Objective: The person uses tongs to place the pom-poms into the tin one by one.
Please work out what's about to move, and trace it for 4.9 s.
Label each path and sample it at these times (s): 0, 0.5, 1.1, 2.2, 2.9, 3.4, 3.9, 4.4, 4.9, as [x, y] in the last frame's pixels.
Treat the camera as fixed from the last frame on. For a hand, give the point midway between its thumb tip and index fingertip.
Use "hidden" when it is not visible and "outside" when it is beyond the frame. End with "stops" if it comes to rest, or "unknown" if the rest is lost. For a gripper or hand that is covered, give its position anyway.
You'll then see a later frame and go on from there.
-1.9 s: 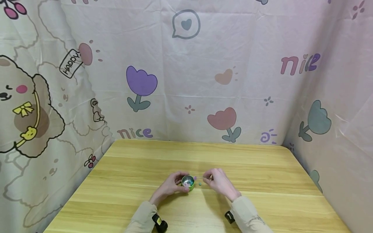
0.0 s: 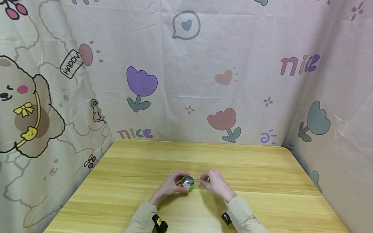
small metal tongs: [199, 181] [202, 180] [204, 179] [207, 183] [207, 183] [207, 183] [207, 183] [206, 182] [202, 180]
right hand: [197, 185] [199, 184] [201, 183] [206, 188] [205, 188] [205, 188] [206, 188] [205, 186] [201, 184]

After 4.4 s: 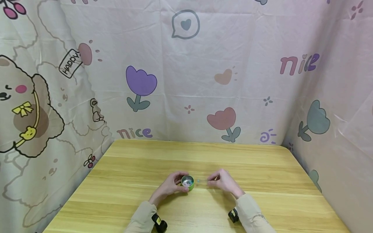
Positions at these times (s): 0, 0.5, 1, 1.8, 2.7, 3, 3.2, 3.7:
small metal tongs: [206, 181] [201, 180] [199, 180] [201, 179] [210, 177] [214, 175] [217, 174] [220, 178]
right hand: [204, 185] [200, 184] [198, 184] [200, 183] [208, 182] [212, 182] [215, 182] [219, 185]

